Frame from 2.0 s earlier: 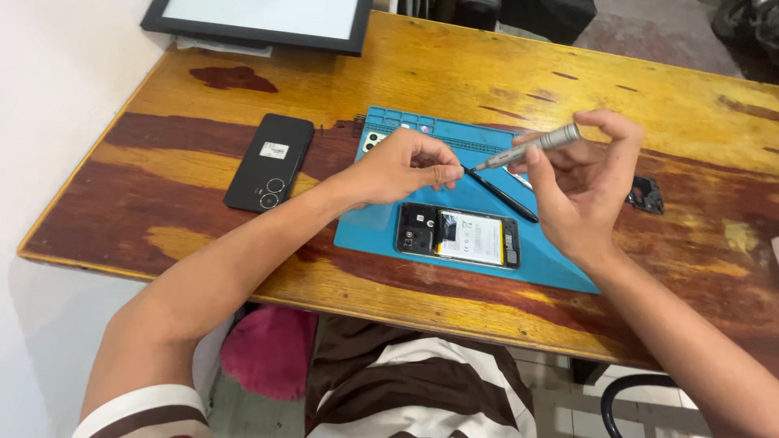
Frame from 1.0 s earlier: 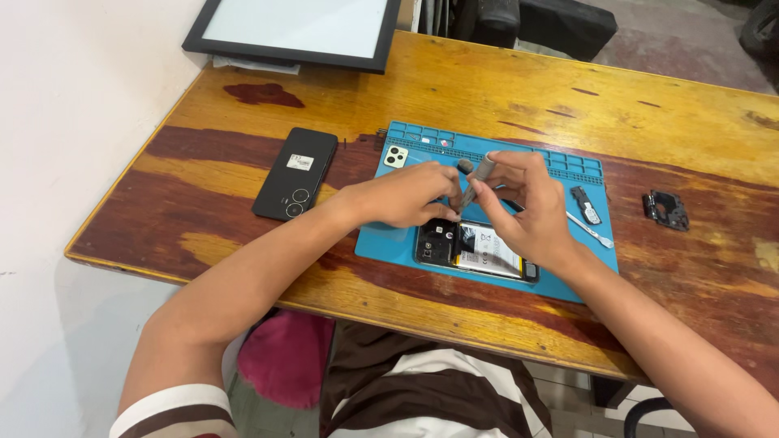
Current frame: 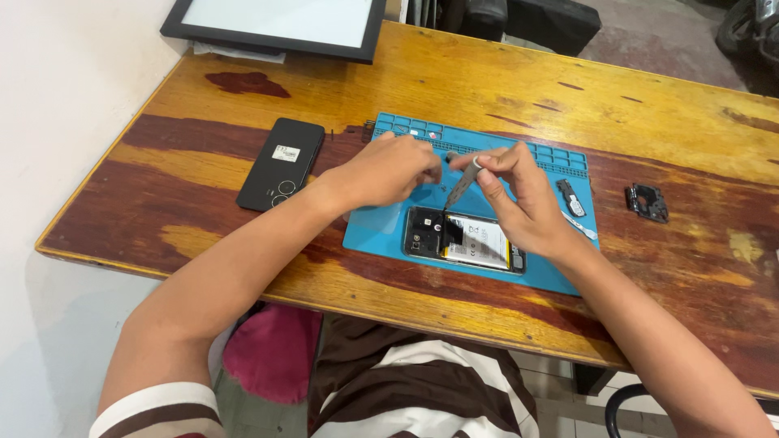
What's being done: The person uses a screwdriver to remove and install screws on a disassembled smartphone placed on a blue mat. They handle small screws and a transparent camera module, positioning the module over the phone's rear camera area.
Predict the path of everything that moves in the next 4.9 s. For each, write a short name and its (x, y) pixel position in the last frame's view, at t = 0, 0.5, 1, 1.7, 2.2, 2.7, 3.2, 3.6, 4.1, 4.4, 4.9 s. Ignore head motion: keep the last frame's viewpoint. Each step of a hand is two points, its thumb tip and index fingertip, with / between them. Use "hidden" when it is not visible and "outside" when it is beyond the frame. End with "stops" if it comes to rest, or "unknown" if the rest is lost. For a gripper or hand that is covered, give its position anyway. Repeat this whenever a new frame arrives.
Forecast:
gray precision screwdriver: (463, 184) (459, 183) (462, 184) (466, 184) (509, 168) (508, 163) (513, 163) (518, 157) (519, 152) (532, 146) (518, 165)
left hand: (422, 181)/(432, 182) (435, 190)/(439, 186) (440, 168)/(430, 163) (437, 144)/(425, 150) (449, 146)/(442, 170) (454, 147)/(446, 174) (458, 149)/(450, 176) (457, 154)/(453, 174) (456, 157)/(458, 169) (456, 172)/(450, 170) (446, 151)/(444, 166)
right hand: (484, 181)/(492, 177) (464, 187)/(483, 176) (456, 193)/(480, 170) (459, 188)/(486, 171) (503, 177)/(553, 169) (502, 175)/(548, 173) (505, 169)/(553, 168) (510, 165)/(560, 156) (517, 158)/(567, 152) (532, 152)/(587, 147) (514, 173)/(569, 167)

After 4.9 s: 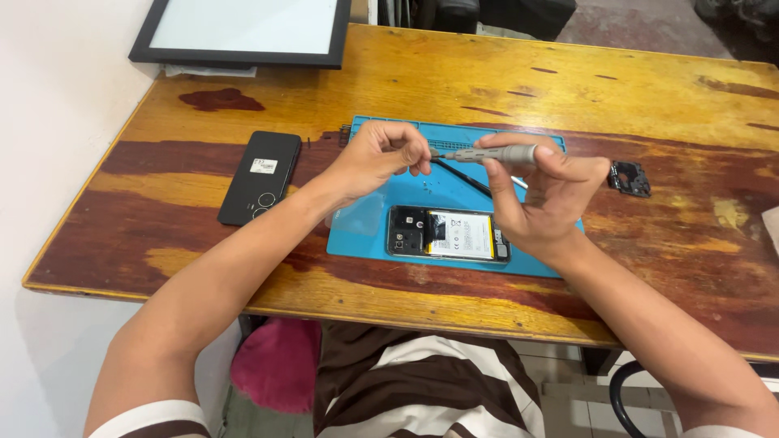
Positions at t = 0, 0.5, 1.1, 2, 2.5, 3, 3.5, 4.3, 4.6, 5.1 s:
gray precision screwdriver: (493, 155) (488, 163) (483, 169) (487, 164) (477, 162) (450, 187) (446, 200) (435, 220) stops
tiny black screw: (431, 157) (424, 157) (415, 157) (424, 158) (427, 192) hidden hidden hidden hidden hidden
left hand: (423, 148)/(425, 163) (409, 130)/(411, 158) (417, 146)/(413, 172) (421, 149)/(422, 162) (423, 202)/(417, 204) (427, 238)/(415, 246) (437, 249)/(405, 254) (395, 176)/(400, 163) (410, 171)/(415, 150) (419, 152)/(418, 142)
right hand: (491, 163)/(541, 152) (483, 172)/(535, 167) (478, 181)/(534, 157) (486, 174)/(536, 172) (484, 163)/(524, 148) (455, 188)/(476, 163) (447, 203)/(468, 178) (447, 210)/(454, 204) (447, 207)/(455, 203) (440, 226)/(452, 204)

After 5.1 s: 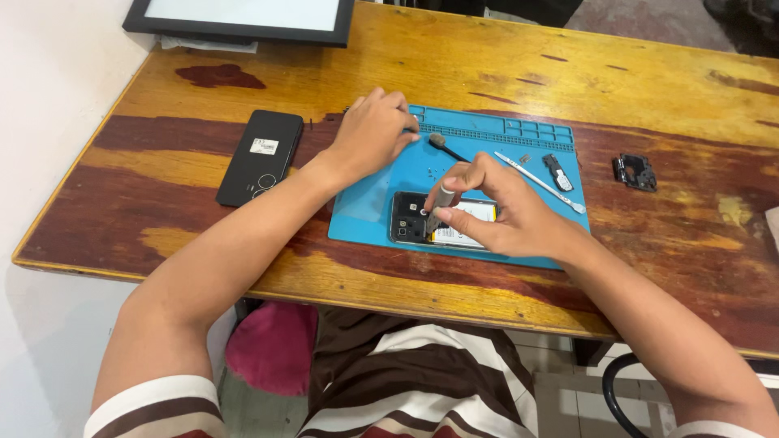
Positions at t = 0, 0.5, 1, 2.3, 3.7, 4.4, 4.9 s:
gray precision screwdriver: (441, 208) (475, 146) (480, 138) (480, 138) (479, 139) (481, 139) (492, 138)
tiny black screw: hidden hidden (429, 126) (428, 127) (428, 129) (429, 132) (442, 145)
left hand: (423, 138)/(422, 127) (427, 114)/(418, 125) (427, 111)/(429, 139) (427, 114)/(424, 144) (429, 116)/(426, 142) (431, 122)/(429, 145) (441, 139)/(437, 153)
right hand: (443, 215)/(457, 192) (474, 157)/(487, 128) (481, 143)/(498, 131) (482, 141)/(497, 128) (480, 143)/(497, 130) (482, 143)/(500, 128) (486, 141)/(515, 121)

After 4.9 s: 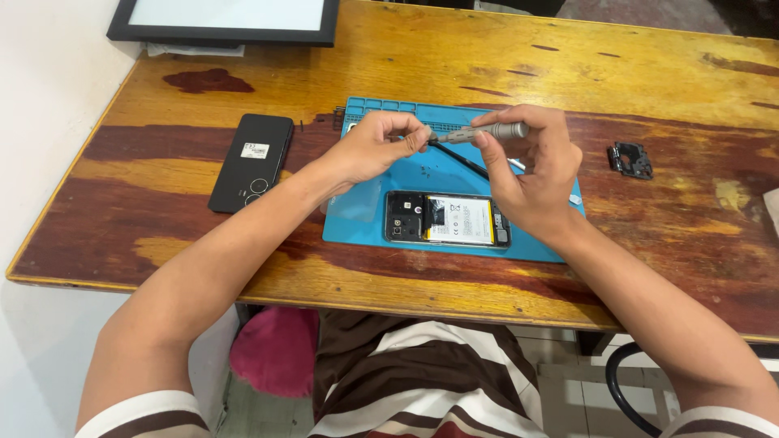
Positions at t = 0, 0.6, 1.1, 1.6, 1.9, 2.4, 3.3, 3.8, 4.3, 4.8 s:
gray precision screwdriver: (484, 133) (441, 163) (435, 169) (434, 170) (435, 169) (435, 169) (436, 169) (430, 170) (429, 170) (398, 168)
tiny black screw: (435, 141) (400, 180) (398, 191) hidden hidden hidden hidden hidden hidden hidden
left hand: (434, 135)/(431, 149) (414, 166)/(397, 184) (422, 168)/(397, 191) (422, 167)/(395, 190) (421, 162)/(391, 189) (423, 161)/(392, 189) (424, 161)/(389, 191) (423, 156)/(382, 189) (424, 157)/(381, 189) (393, 149)/(371, 154)
right hand: (479, 135)/(506, 114) (444, 159)/(459, 142) (436, 168)/(449, 146) (430, 176)/(454, 147) (434, 175)/(458, 149) (435, 174)/(460, 148) (433, 175)/(458, 150) (438, 172)/(451, 157) (438, 171)/(451, 159) (399, 161)/(394, 145)

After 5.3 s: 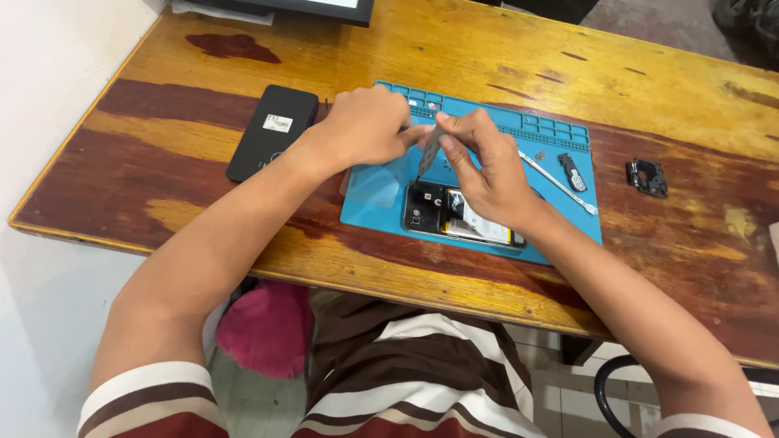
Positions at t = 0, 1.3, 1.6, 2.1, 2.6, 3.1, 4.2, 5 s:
gray precision screwdriver: (430, 150) (548, 112) (532, 124) (524, 141) (514, 148) stops
left hand: (427, 134)/(396, 139) (454, 154)/(444, 150) (437, 145)/(427, 138) (450, 108)/(439, 135) (452, 106)/(439, 145) (452, 109)/(438, 148) stops
right hand: (441, 142)/(441, 130) (549, 103)/(588, 85) (529, 119)/(570, 96) (524, 150)/(576, 141) (515, 158)/(567, 156) (514, 156)/(562, 151) (520, 151)/(569, 147) (516, 157)/(567, 150)

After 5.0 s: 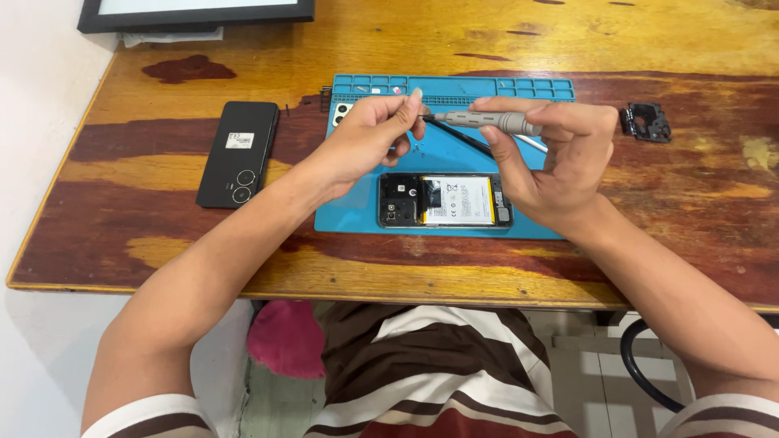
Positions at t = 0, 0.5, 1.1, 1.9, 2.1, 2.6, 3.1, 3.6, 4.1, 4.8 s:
gray precision screwdriver: (487, 120) (494, 117) (473, 143) (417, 193) (414, 196) (409, 198) (422, 195) (421, 197) (432, 175) (506, 88)
tiny black screw: (421, 116) (424, 117) (411, 177) hidden hidden hidden hidden hidden hidden hidden
left hand: (418, 94)/(420, 133) (424, 100)/(418, 139) (401, 181)/(407, 188) (384, 216)/(382, 215) (384, 213)/(381, 213) (393, 145)/(375, 164) (397, 110)/(392, 121) (420, 120)/(409, 121) (417, 134)/(410, 128) (413, 151)/(410, 148)
right hand: (490, 130)/(539, 114) (502, 126)/(549, 110) (478, 147)/(525, 126) (421, 199)/(444, 179) (419, 203)/(441, 185) (427, 196)/(423, 185) (439, 189)/(448, 183) (437, 202)/(441, 190) (435, 179)/(463, 159) (500, 82)/(540, 54)

